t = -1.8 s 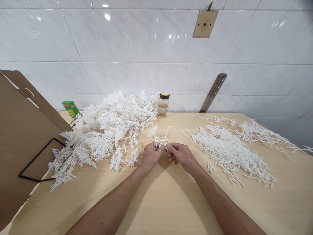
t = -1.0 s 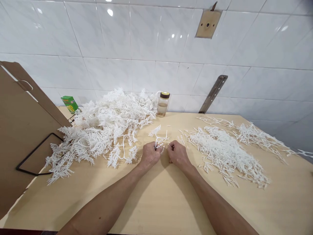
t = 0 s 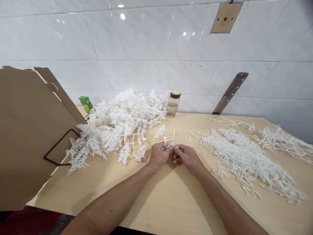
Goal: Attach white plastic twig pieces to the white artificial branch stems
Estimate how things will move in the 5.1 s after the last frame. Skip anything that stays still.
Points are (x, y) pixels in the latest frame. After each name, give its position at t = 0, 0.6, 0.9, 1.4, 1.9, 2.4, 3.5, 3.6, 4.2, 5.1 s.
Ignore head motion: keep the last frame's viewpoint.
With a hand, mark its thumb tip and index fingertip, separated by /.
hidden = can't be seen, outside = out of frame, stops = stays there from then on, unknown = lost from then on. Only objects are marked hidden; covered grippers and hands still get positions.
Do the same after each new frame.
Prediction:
white artificial branch stem: (168, 140) (168, 140) (170, 140) (165, 138) (168, 137) (164, 134) (167, 139) stops
left hand: (172, 147)/(171, 153) (170, 146)/(168, 151) (173, 145)/(171, 151) (171, 138)/(168, 146) (171, 139)/(168, 146) (170, 137)/(167, 143) (173, 140)/(169, 148) (174, 140)/(170, 147) (172, 145)/(171, 148) (176, 145)/(173, 150)
right hand: (172, 148)/(174, 153) (172, 151)/(173, 155) (172, 150)/(174, 154) (183, 144)/(183, 148) (210, 138)/(209, 138) (191, 139)/(188, 138) (171, 145)/(172, 150) (171, 145)/(172, 150) (173, 150)/(171, 153) (173, 148)/(175, 150)

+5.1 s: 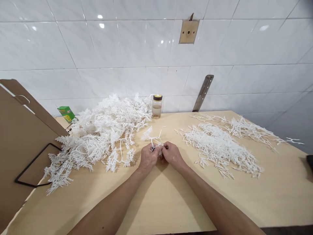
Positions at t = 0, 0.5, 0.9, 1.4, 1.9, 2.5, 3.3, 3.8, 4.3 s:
left hand: (161, 145)/(159, 150) (159, 141)/(157, 149) (159, 142)/(157, 150) (155, 138)/(157, 145) (156, 139)/(156, 145) (156, 140)/(158, 145) (160, 142)/(159, 145) (159, 144)/(157, 150) (158, 145)/(158, 149)
right hand: (160, 149)/(162, 150) (158, 146)/(159, 151) (157, 148)/(159, 152) (163, 145)/(164, 147) (185, 138)/(186, 136) (158, 145)/(160, 152) (160, 152)/(161, 153) (161, 152)/(162, 152) (162, 149)/(161, 151)

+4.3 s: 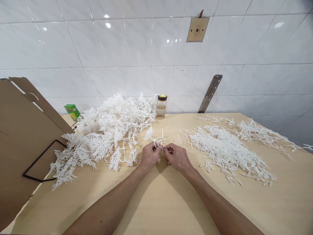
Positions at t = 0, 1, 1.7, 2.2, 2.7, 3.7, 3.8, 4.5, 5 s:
left hand: (162, 146)/(161, 150) (158, 139)/(162, 146) (167, 146)/(166, 145) (164, 143)/(161, 152) (160, 140)/(159, 146) (163, 143)/(159, 144) (162, 142)/(158, 143) (165, 146)/(161, 145) (167, 148)/(162, 144)
right hand: (165, 150)/(164, 152) (207, 133)/(211, 131) (166, 144)/(169, 146) (169, 142)/(170, 146) (167, 147)/(168, 149) (164, 152)/(165, 150) (164, 152)/(166, 152) (164, 150)/(167, 155) (164, 147)/(169, 151)

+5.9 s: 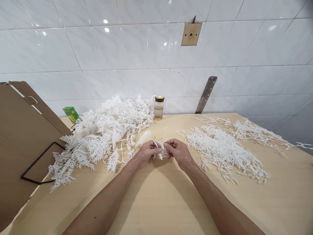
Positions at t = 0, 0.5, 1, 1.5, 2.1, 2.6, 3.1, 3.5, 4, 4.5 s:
left hand: (164, 150)/(160, 147) (164, 151)/(160, 153) (164, 152)/(161, 152) (165, 154)/(162, 153) (167, 152)/(162, 153) (166, 152)/(163, 153) (165, 151)/(161, 153) (164, 151)/(159, 154) stops
right hand: (163, 144)/(165, 145) (163, 143)/(166, 146) (163, 143)/(166, 146) (164, 143)/(166, 146) (163, 143)/(165, 146) (163, 144)/(166, 146) (165, 148)/(163, 148) (164, 149)/(162, 150) (164, 150)/(161, 151) (163, 151)/(159, 151)

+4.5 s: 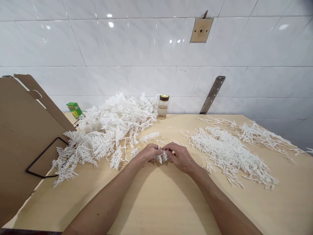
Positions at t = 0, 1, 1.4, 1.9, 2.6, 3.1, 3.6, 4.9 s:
left hand: (165, 152)/(161, 154) (166, 152)/(162, 155) (164, 147)/(158, 151) (164, 149)/(160, 153) (166, 153)/(163, 155) (169, 147)/(166, 151) (167, 145)/(162, 146) (168, 147)/(162, 148)
right hand: (167, 151)/(163, 150) (174, 147)/(176, 148) (193, 144)/(190, 142) (167, 151)/(164, 153) (166, 153)/(167, 156) (203, 140)/(198, 137) (167, 151)/(167, 152) (166, 149)/(169, 153)

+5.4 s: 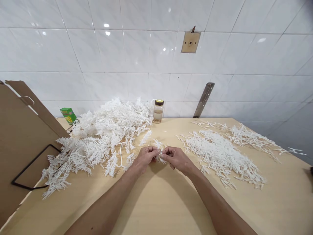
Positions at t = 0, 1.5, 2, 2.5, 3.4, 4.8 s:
right hand: (161, 155)/(163, 158) (168, 154)/(167, 156) (181, 144)/(180, 143) (161, 153)/(163, 158) (165, 160)/(165, 161) (159, 155)/(164, 159)

